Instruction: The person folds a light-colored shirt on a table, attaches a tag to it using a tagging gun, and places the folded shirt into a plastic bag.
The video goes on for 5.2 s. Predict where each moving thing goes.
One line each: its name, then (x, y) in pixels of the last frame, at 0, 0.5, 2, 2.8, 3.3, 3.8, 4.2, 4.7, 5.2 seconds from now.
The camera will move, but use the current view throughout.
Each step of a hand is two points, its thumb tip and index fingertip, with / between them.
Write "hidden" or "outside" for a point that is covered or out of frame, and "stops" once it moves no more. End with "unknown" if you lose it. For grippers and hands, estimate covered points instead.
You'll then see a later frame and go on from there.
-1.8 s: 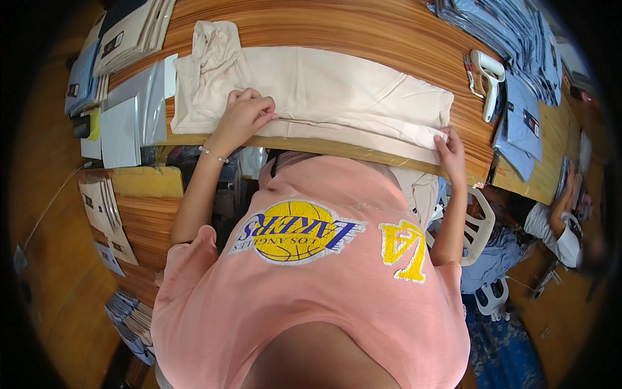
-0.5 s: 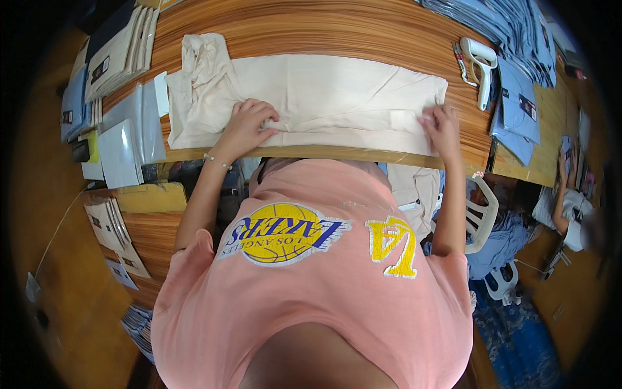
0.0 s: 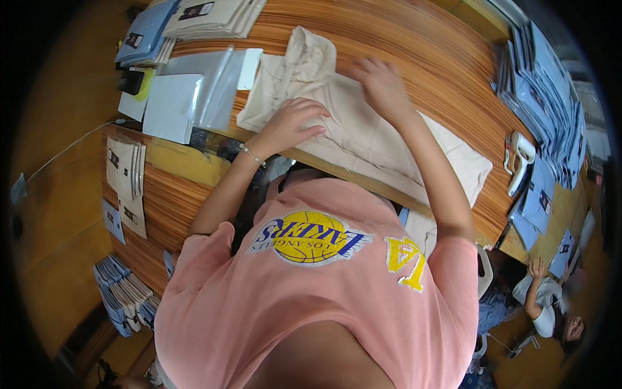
cream shirt with hang tag: (358, 131) (319, 98) (372, 136) (371, 133) (379, 133) (394, 145) (399, 146) (396, 147) (393, 146)
left hand: (322, 130)/(326, 117) (310, 67)/(317, 73) (375, 143)/(383, 113) (303, 73)/(302, 61) (351, 96)/(350, 67) (409, 170)/(423, 141) (409, 156)/(419, 142) (439, 217)/(446, 210) (451, 196)/(453, 191)
right hand: (365, 81)/(353, 71) (283, 143)/(303, 130) (440, 144)/(442, 143) (440, 147)/(443, 147) (465, 178)/(475, 174) (456, 191)/(464, 185) (454, 191)/(469, 189) (457, 190)/(465, 186) (456, 193)/(480, 193)

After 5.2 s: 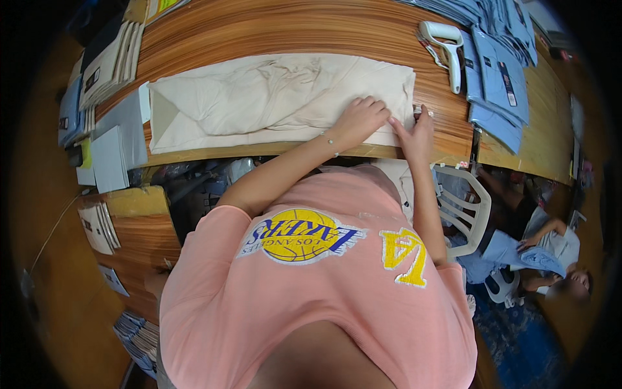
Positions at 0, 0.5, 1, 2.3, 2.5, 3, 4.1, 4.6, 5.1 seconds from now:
cream shirt with hang tag: (284, 100) (284, 99) (279, 100) (245, 104) (247, 102) (247, 100) (242, 104) (237, 105) (232, 115)
left hand: (384, 123)/(384, 116) (383, 132)/(382, 128) (391, 124)/(390, 118) (318, 73)/(324, 68) (317, 75)/(324, 68) (317, 106)/(316, 87) (298, 107)/(282, 86) (320, 121)/(282, 92) (319, 147)/(313, 127)
right hand: (391, 118)/(423, 108) (395, 109)/(397, 104) (390, 120)/(396, 98) (342, 96)/(343, 95) (344, 105)/(343, 104) (341, 88)/(341, 84) (336, 68)/(336, 64) (348, 78)/(328, 60) (342, 83)/(322, 89)

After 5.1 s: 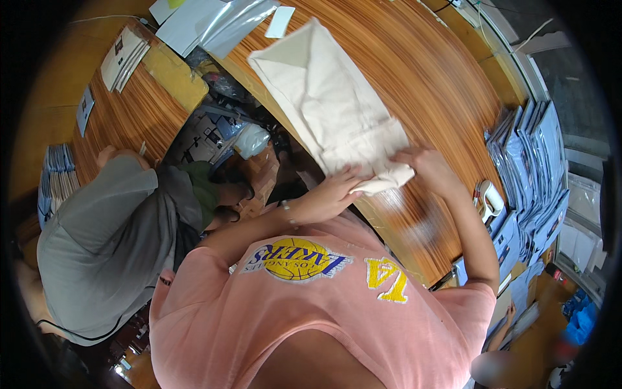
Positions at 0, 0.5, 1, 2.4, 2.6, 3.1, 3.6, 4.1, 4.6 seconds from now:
cream shirt with hang tag: (332, 109) (352, 128) (355, 129) (354, 128) (353, 128) (352, 119) stops
left hand: (359, 193)/(366, 175) (308, 84)/(313, 80) (315, 94)/(317, 87) (314, 87)/(304, 86) (316, 101)/(308, 96) (352, 116)/(377, 115) (350, 117)/(376, 113) (348, 115)/(375, 110) (344, 108)/(376, 111)
right hand: (412, 169)/(397, 159) (388, 106)/(392, 104) (385, 93)/(382, 95) (390, 88)/(388, 81) (388, 88)/(387, 82) (396, 138)/(399, 136) (374, 174)/(376, 176) (353, 183)/(354, 184) (393, 167)/(394, 171)

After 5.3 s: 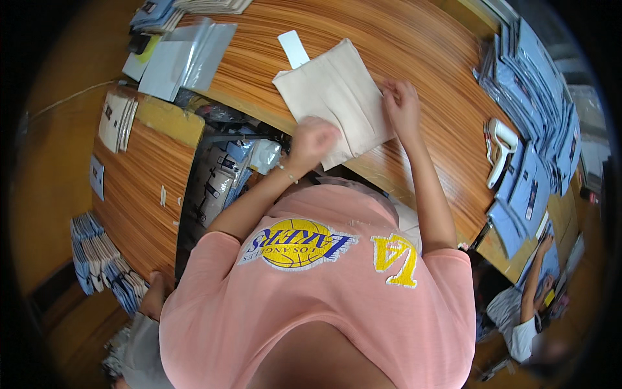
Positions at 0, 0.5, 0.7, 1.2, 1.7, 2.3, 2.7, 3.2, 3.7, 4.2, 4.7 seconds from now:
cream shirt with hang tag: (336, 103) (349, 73) (373, 76) (349, 110) (353, 115) (353, 111) (352, 109) stops
red-handled thread snips: (488, 140) (488, 140) (488, 140) (488, 140) (488, 140) (479, 139) (409, 79) (365, 70) stops
left hand: (333, 135)/(328, 129) (308, 48)/(305, 36) (308, 74)/(327, 57) (348, 64)/(354, 65) (362, 58)/(356, 57) (359, 62)/(359, 66) (364, 77)/(360, 77) (355, 73)/(350, 74) (354, 72)/(350, 74) (354, 72)/(350, 74) (344, 68)/(342, 72)
right hand: (385, 89)/(388, 83) (398, 51)/(398, 46) (431, 116)/(432, 94) (402, 107)/(399, 100) (419, 86)/(420, 85) (476, 137)/(487, 139) (412, 82)/(412, 83) (366, 82)/(372, 75) (363, 83)/(368, 79) (366, 83)/(372, 79) (366, 83)/(372, 74)

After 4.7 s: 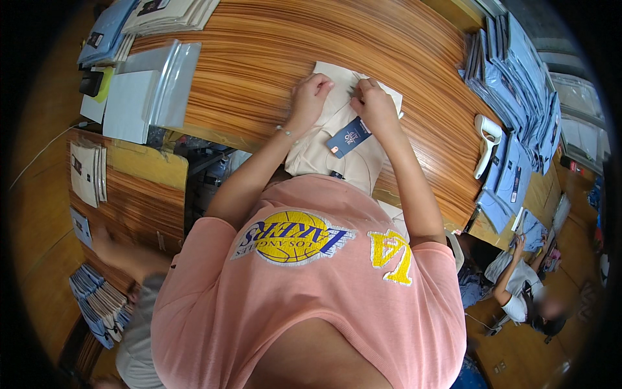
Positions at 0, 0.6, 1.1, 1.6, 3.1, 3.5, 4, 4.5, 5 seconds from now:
red-handled thread snips: (357, 93) (405, 128) (391, 135) (365, 113) (365, 112) (365, 113) (401, 118) (382, 107) (374, 101)
left hand: (332, 85)/(330, 88) (310, 143)/(313, 136) (355, 107)/(353, 102) (354, 104)/(351, 102) (351, 101)/(349, 100) (351, 99)/(348, 99) (369, 94)/(364, 86) (375, 77)/(370, 75) (373, 80)/(371, 80)
right hand: (357, 98)/(361, 88) (399, 127)/(406, 123) (380, 138)/(392, 131) (359, 114)/(371, 109) (359, 112)/(370, 106) (357, 113)/(368, 105) (390, 115)/(403, 106) (372, 107)/(384, 94) (366, 100)/(379, 90)

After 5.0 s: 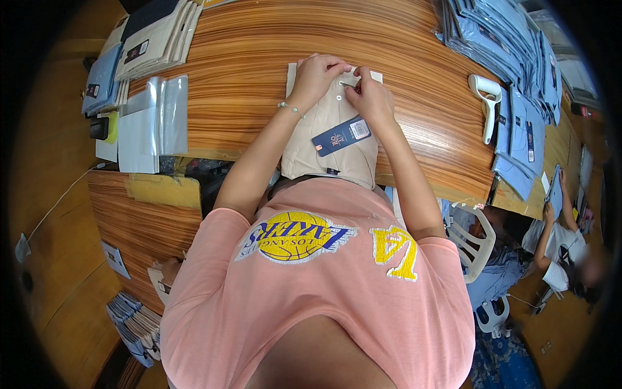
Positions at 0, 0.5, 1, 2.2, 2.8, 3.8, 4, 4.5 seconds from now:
red-handled thread snips: (353, 88) (422, 102) (424, 107) (390, 134) (382, 139) (377, 127) (400, 128) (390, 135)
left hand: (346, 67)/(346, 68) (321, 142)/(320, 126) (347, 136)/(353, 115) (362, 86)/(362, 98) (346, 122)/(349, 118) (348, 108)/(347, 107) (344, 182)/(348, 183) (358, 143)/(355, 138)
right hand: (347, 89)/(357, 76) (415, 97)/(425, 94) (389, 126)/(393, 121) (381, 133)/(391, 133) (370, 140)/(379, 132) (369, 127)/(382, 118) (390, 127)/(402, 120) (382, 135)/(395, 128)

